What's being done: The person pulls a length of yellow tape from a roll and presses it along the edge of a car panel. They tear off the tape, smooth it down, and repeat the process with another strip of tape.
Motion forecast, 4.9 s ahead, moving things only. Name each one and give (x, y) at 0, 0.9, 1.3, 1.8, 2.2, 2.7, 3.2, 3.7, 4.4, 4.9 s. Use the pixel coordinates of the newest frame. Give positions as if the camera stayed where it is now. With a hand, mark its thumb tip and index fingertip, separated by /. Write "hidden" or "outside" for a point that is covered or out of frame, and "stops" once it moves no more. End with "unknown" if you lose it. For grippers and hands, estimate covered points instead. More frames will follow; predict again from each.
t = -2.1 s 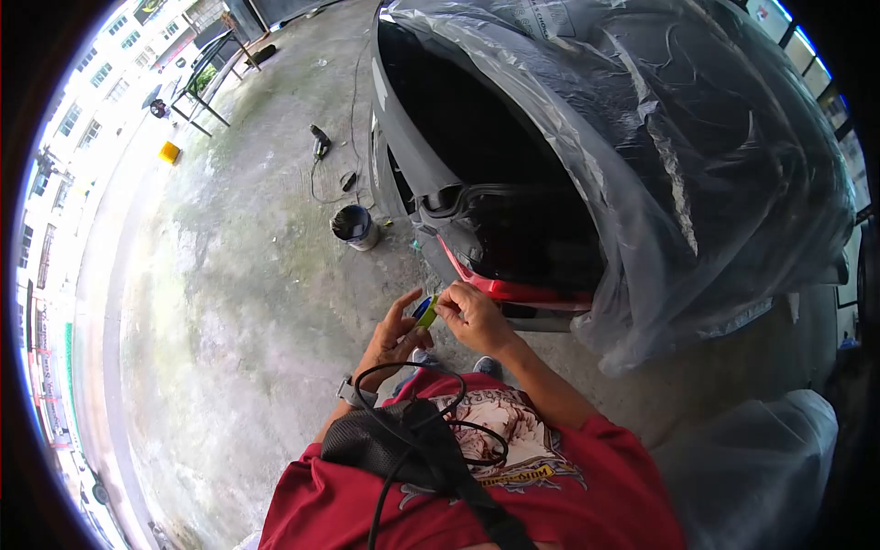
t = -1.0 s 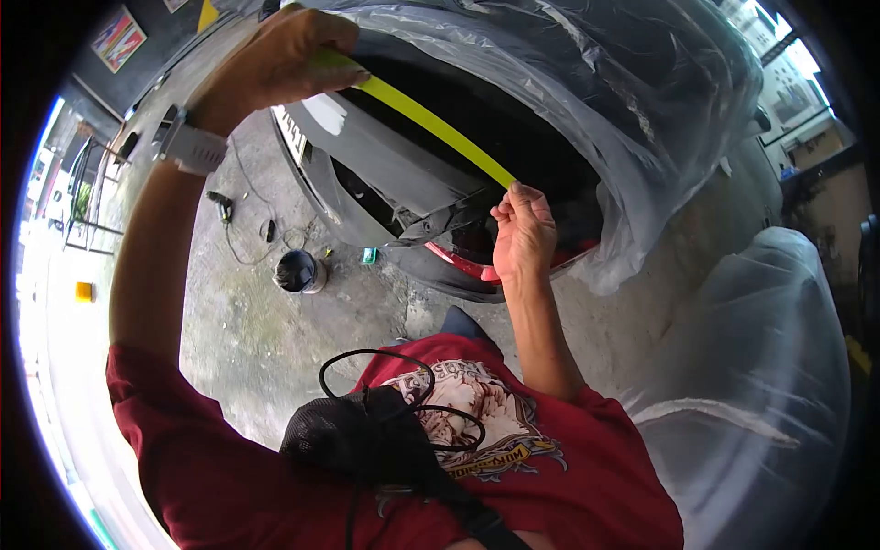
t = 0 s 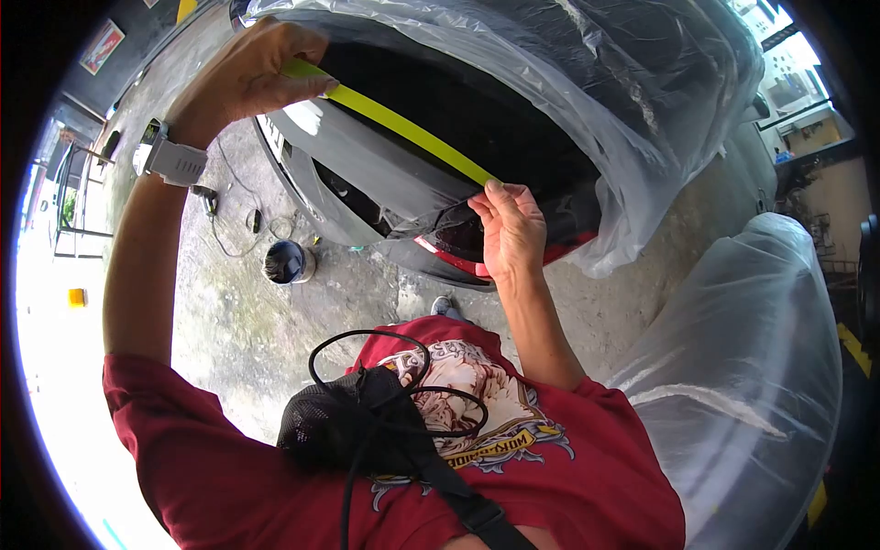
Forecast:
yellow tape roll with blue core: (300, 67) (260, 64) (242, 51) (244, 56) (247, 63) (243, 66) (242, 68) (255, 65) (259, 61) (268, 56)
strip of yellow tape: (413, 132) (396, 126) (390, 119) (408, 117) (398, 127) (395, 126) (392, 129) (394, 127) (385, 119) (381, 115)
left hand: (339, 80)/(298, 72) (297, 77)/(272, 71) (270, 60)/(245, 56) (273, 64)/(242, 60) (270, 71)/(243, 64) (267, 76)/(241, 68) (265, 83)/(242, 70) (269, 79)/(257, 60) (271, 74)/(264, 51) (282, 65)/(265, 49)
right hand: (492, 179)/(499, 181) (491, 180)/(501, 183) (493, 180)/(502, 184) (515, 174)/(518, 184) (501, 173)/(503, 186) (503, 175)/(505, 186) (498, 174)/(503, 186) (486, 194)/(491, 159) (470, 203)/(447, 152) (461, 198)/(438, 149)

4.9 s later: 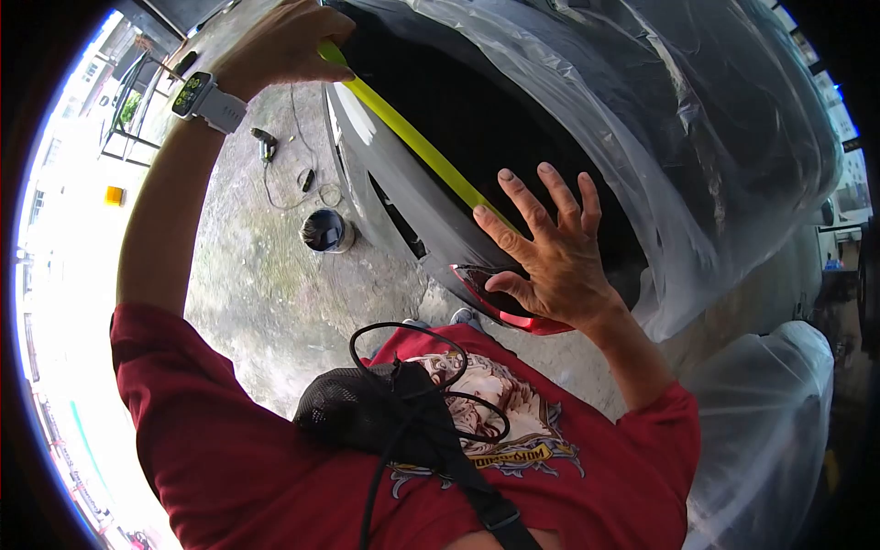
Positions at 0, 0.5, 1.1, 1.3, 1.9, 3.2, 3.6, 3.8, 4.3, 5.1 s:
yellow tape roll with blue core: (330, 52) (340, 51) (349, 51) (356, 52) (334, 50) outside outside outside (324, 4) outside
strip of yellow tape: (433, 158) (437, 157) (428, 153) (430, 155) (438, 174) (401, 117) (378, 96) (374, 91) (380, 101) (363, 78)
left hand: (344, 66)/(328, 44) (357, 68)/(333, 47) (360, 69)/(338, 42) (365, 71)/(344, 45) (363, 63)/(343, 40) (327, 10)/outside (332, 12)/outside (330, 14)/outside (335, 15)/outside outside

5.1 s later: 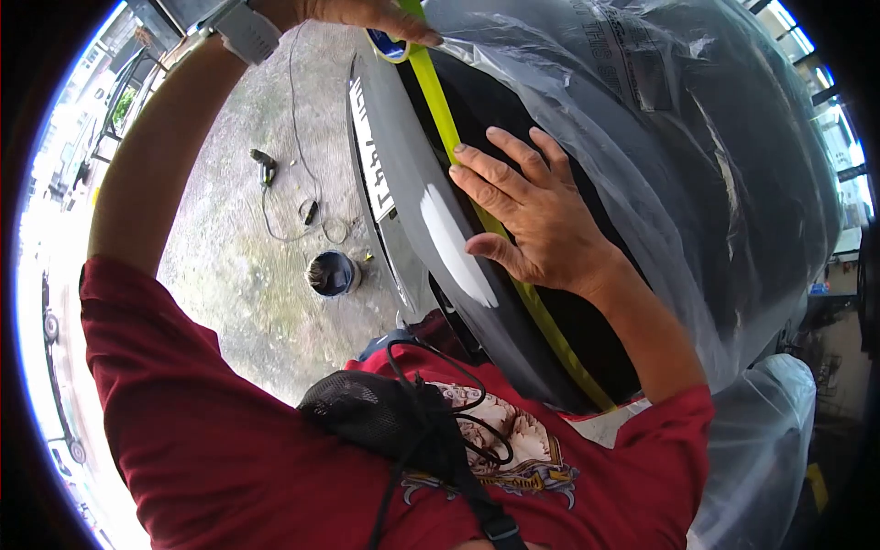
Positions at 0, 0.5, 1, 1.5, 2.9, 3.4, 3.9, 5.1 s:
yellow tape roll with blue core: (396, 33) (392, 9) (390, 17) (399, 24) (405, 28) (392, 17) (371, 13) (311, 321)
strip of yellow tape: (491, 224) (485, 218) (490, 223) (487, 212) (486, 208) (488, 202) (482, 182) (499, 186)
left hand: (421, 47)/(391, 18) (411, 38)/(385, 6) (403, 41)/(379, 19) (405, 44)/(397, 18) (415, 41)/(402, 16) (395, 13)/(386, 9) (400, 21)/(370, 13) (310, 303)/(306, 315)
right hand: (463, 246)/(462, 170) (461, 244)/(461, 170) (461, 245)/(462, 171) (470, 226)/(465, 160) (408, 112)/(410, 69) (409, 113)/(413, 72) (397, 36)/(399, 39) (410, 48)/(415, 51)

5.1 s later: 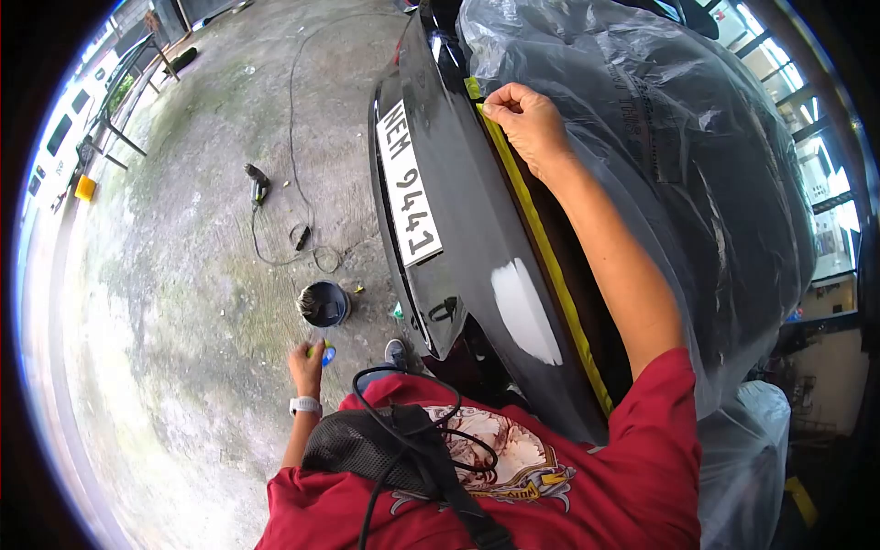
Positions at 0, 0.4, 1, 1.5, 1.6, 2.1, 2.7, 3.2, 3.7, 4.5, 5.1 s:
yellow tape roll with blue core: (320, 355) (331, 392) hidden hidden hidden (413, 472) (435, 543) (508, 521) (535, 507) (499, 522) (511, 501)
strip of yellow tape: (543, 245) (544, 254) (555, 279) (601, 370) (603, 380) (597, 395) (574, 349) (564, 339) (557, 305) stops
left hand: (321, 336)/(314, 348) (331, 373)/(322, 381) (347, 409)/(339, 415) (369, 433)/(363, 438) (373, 439)/(368, 443) (409, 476)/(412, 473) (432, 543)/(435, 544) (510, 527)/(508, 522) (543, 513)/(539, 509) (496, 527)/(494, 522) (507, 508)/(504, 504)
right hand: (481, 102)/(485, 106) (482, 102)/(482, 77) (566, 334)/(558, 291) (604, 447)/(612, 408) (608, 449)/(619, 411) (591, 471)/(613, 455) (612, 427)/(620, 429) (611, 447)/(616, 454) (542, 507)/(539, 496) (504, 522)/(508, 521) (516, 498)/(522, 496)

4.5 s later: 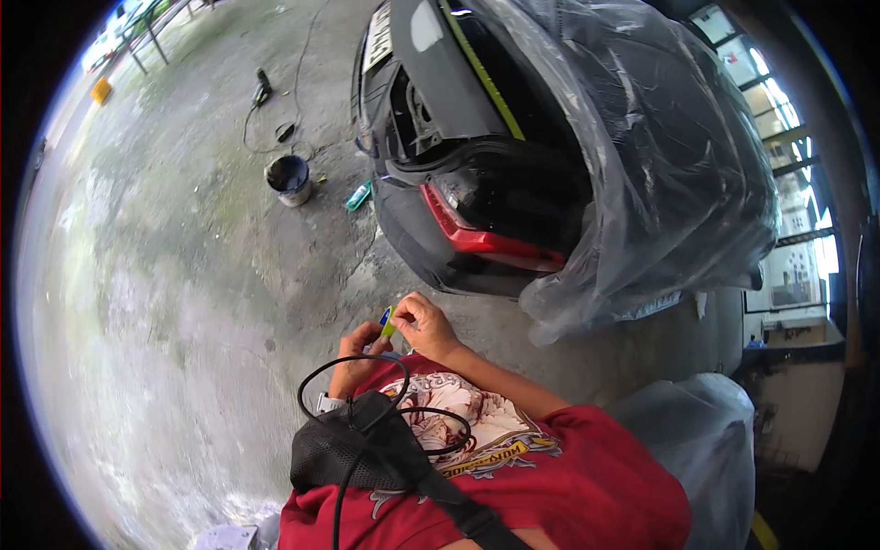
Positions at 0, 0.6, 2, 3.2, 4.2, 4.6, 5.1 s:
yellow tape roll with blue core: (389, 322) (408, 281) (406, 219) (302, 229) outside outside outside
strip of yellow tape: hidden hidden hidden (395, 189) (402, 71) (434, 59) (403, 44)
left hand: (386, 335)/(386, 332) (401, 292)/(399, 293) (399, 235)/(399, 229) (304, 236)/(293, 239) outside outside outside
right hand: (395, 316)/(400, 312) (413, 272)/(421, 270) (420, 208)/(427, 208) (467, 154)/(471, 157) (520, 193)/(520, 195) (496, 173)/(497, 175) (464, 226)/(470, 229)

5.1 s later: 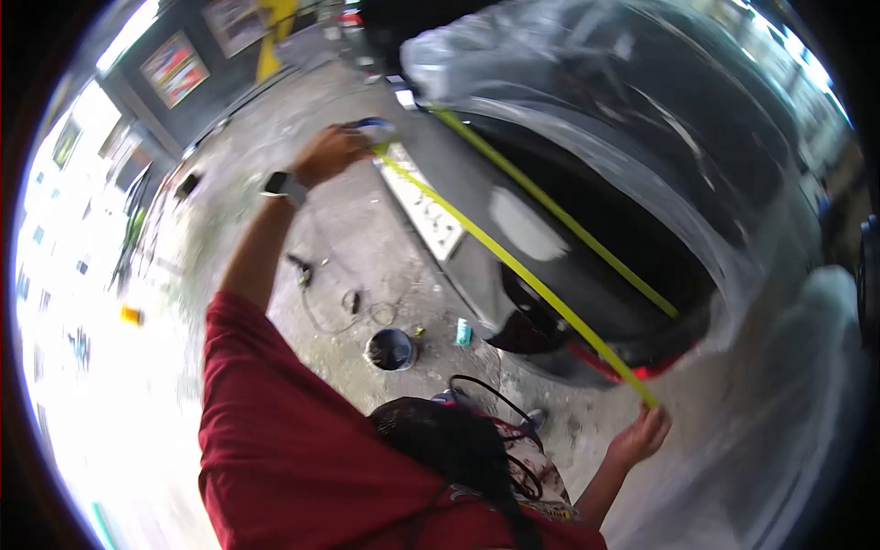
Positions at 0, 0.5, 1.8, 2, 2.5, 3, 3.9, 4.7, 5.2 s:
yellow tape roll with blue core: (369, 135) (225, 346) (228, 521) (263, 528) (236, 413) (593, 478) (670, 190) (730, 254) (730, 254)
strip of yellow tape: (520, 269) (411, 379) (236, 545) (248, 512) (291, 533) outside (730, 543) (727, 534) outside
left hand: (371, 151)/(370, 145) (249, 381)/(231, 384) (211, 520)/(225, 529) (252, 528)/(262, 531) (234, 419)/(238, 417) (575, 503)/(586, 494) (673, 182)/(671, 181) (708, 544)/(715, 537) outside
right hand: (652, 406)/(654, 402) (566, 387)/(567, 382) outside (215, 510)/(215, 505) (301, 533)/(299, 526) outside (740, 531)/(749, 530) (711, 545)/(727, 529) outside

